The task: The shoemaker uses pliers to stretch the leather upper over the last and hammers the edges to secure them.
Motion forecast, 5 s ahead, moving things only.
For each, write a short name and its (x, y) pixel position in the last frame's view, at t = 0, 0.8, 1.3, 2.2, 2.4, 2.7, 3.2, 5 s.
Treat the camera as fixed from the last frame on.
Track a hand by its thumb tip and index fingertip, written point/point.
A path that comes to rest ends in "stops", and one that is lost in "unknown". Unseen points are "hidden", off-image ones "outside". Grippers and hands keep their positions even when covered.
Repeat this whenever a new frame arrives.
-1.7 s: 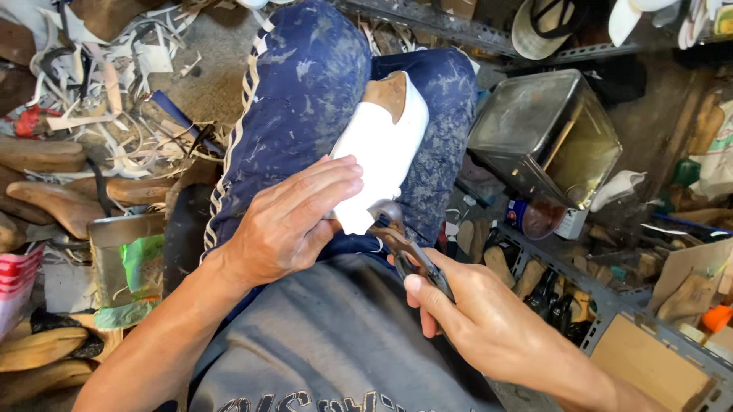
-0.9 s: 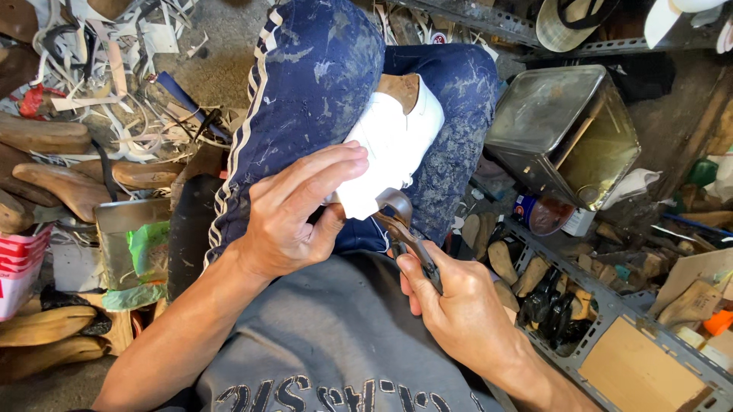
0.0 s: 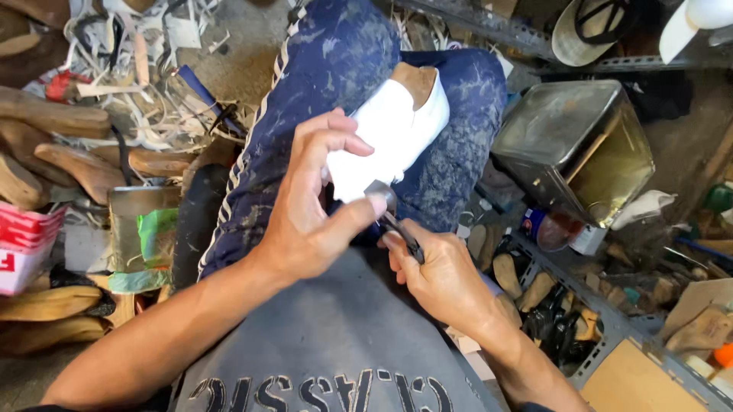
white leather shoe on wooden last: (387, 133) (401, 116) (399, 98) (405, 93) (408, 87) (402, 84) (383, 80) (405, 90)
metal lasting pliers: (395, 225) (421, 246) stops
cobbler's hammer with wooden handle: (712, 166) (712, 166) (712, 166) (712, 166) (712, 166) (712, 166) (712, 166) (515, 80)
left hand: (376, 206)/(367, 161) (389, 155)/(376, 110) (372, 86)/(353, 55) (382, 95)/(364, 64) (386, 93)/(369, 61) (384, 93)/(368, 58) (396, 100)/(377, 64) (385, 105)/(368, 50)
right hand: (389, 241)/(399, 270) (444, 260)/(450, 215) outside outside outside outside (407, 90)/(402, 89) (480, 115)/(490, 129)

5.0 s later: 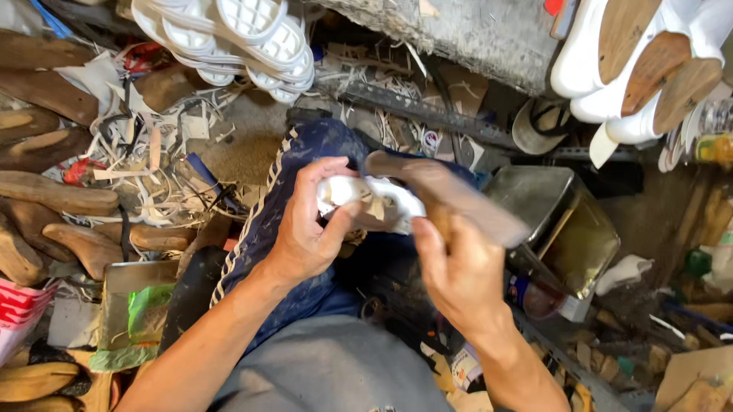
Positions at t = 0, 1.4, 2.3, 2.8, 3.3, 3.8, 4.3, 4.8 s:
white leather shoe on wooden last: (371, 203) (377, 213) (371, 213) (367, 213) (368, 211) (368, 377) (373, 244) (348, 236)
cobbler's hammer with wooden handle: (449, 208) (426, 164) (431, 198) (422, 222) (550, 158) (537, 76) stops
left hand: (354, 215)/(342, 172) (350, 221)/(338, 162) (348, 216)/(334, 156) (347, 211)/(330, 151) (360, 228)/(349, 177) (281, 362)/(308, 215) (357, 270)/(372, 228) (333, 252)/(352, 213)
right hand: (427, 230)/(436, 240) (438, 197)/(425, 211) (435, 225)/(423, 223) (415, 248)/(412, 231) (517, 175)/(511, 155) (455, 200)/(416, 172) (404, 320)/(423, 257) (425, 225)/(459, 204)

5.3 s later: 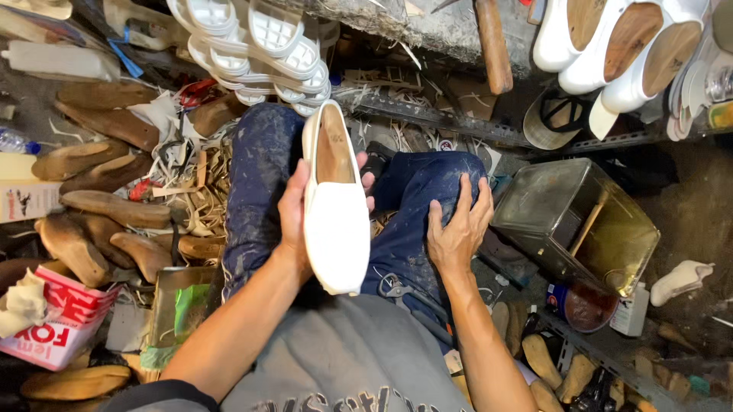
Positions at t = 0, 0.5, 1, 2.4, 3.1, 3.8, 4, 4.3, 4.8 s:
white leather shoe on wooden last: (336, 200) (349, 199) (349, 199) (355, 199) (353, 195) stops
left hand: (304, 168)/(359, 161) (322, 170)/(363, 166) (323, 171)/(365, 170) (329, 170)/(371, 162) stops

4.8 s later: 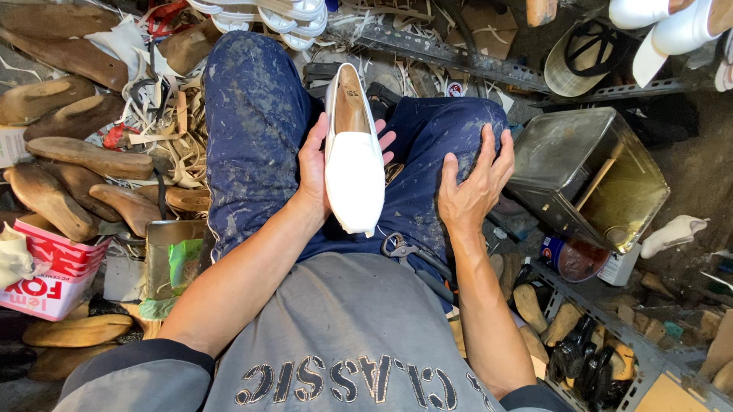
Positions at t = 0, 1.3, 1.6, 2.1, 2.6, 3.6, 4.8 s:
white leather shoe on wooden last: (354, 151) (383, 137) (370, 138) (394, 159) (398, 171) (379, 142) (391, 155)
metal lasting pliers: (415, 257) hidden (414, 259) (414, 259) (410, 289) (410, 211) (390, 214)
left hand: (325, 119)/(372, 123) (346, 178)/(324, 143) (326, 178)/(318, 141) (350, 205)/(354, 173) (353, 226)/(369, 207) (342, 177)/(346, 139) (343, 185)/(359, 157)
right hand: (457, 158)/(490, 130) (400, 201)/(421, 164) (430, 273)/(440, 263) (415, 296)/(397, 271) (413, 313)/(395, 302) (409, 242)/(409, 245) (394, 247)/(399, 210)

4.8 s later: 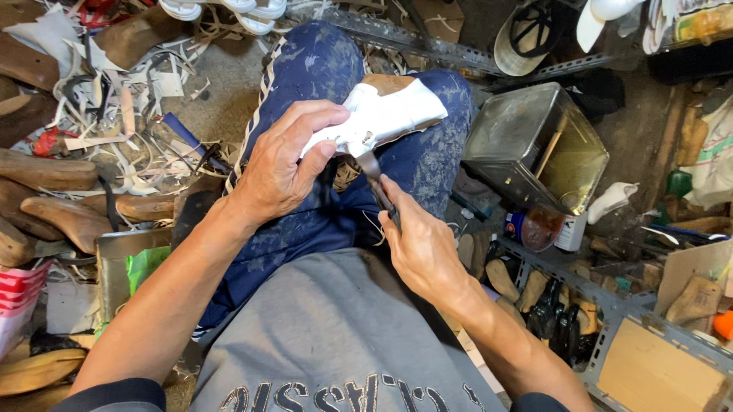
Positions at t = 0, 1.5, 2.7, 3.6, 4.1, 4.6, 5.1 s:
white leather shoe on wooden last: (379, 116) (381, 102) (395, 129) (400, 104) (380, 104) (386, 114) (385, 106)
metal lasting pliers: (377, 185) (400, 178) (410, 189) (403, 181) (394, 178) (391, 200) (393, 231)
left hand: (333, 150)/(346, 121) (349, 139)/(348, 85) (360, 167)/(373, 145) (360, 148)/(374, 120) (359, 143)/(358, 116) (363, 143)/(353, 114) (363, 145)/(352, 107)
right hand: (386, 217)/(385, 181) (401, 207)/(399, 213) (414, 223)/(422, 241) (403, 208)/(403, 224) (394, 196)/(398, 215) (393, 204)/(386, 205) (406, 249)/(399, 233)

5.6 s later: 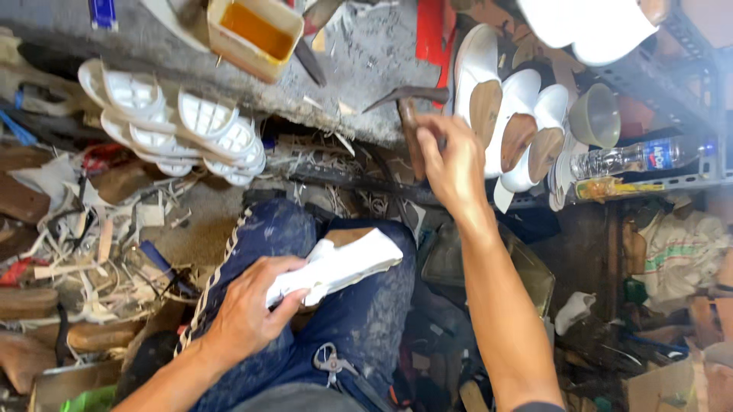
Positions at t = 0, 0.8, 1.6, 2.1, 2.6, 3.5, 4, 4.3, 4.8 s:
white leather shoe on wooden last: (338, 264) (334, 258) (328, 252) (324, 253) (324, 259) (323, 271) (330, 266) (328, 266) (312, 279)
cobbler's hammer with wooden handle: (408, 118) (408, 118) (408, 118) (408, 118) (405, 116) (372, 273) (384, 284) (350, 274) (387, 278)
left hand: (303, 296)/(301, 269) (305, 288)/(299, 254) (314, 286)/(304, 253) (312, 288)/(302, 255) (302, 279)/(292, 241) (297, 279)/(290, 239) (297, 281)/(291, 236) (296, 283)/(291, 237) (285, 289)/(284, 236)
right hand: (424, 140)/(419, 130) (397, 76)/(398, 80) (324, 274)/(324, 282) (322, 278)/(322, 287) (400, 144)/(405, 169) (353, 301)/(343, 278) (362, 308)/(358, 284) (337, 300)/(338, 280) (373, 306)/(368, 285)

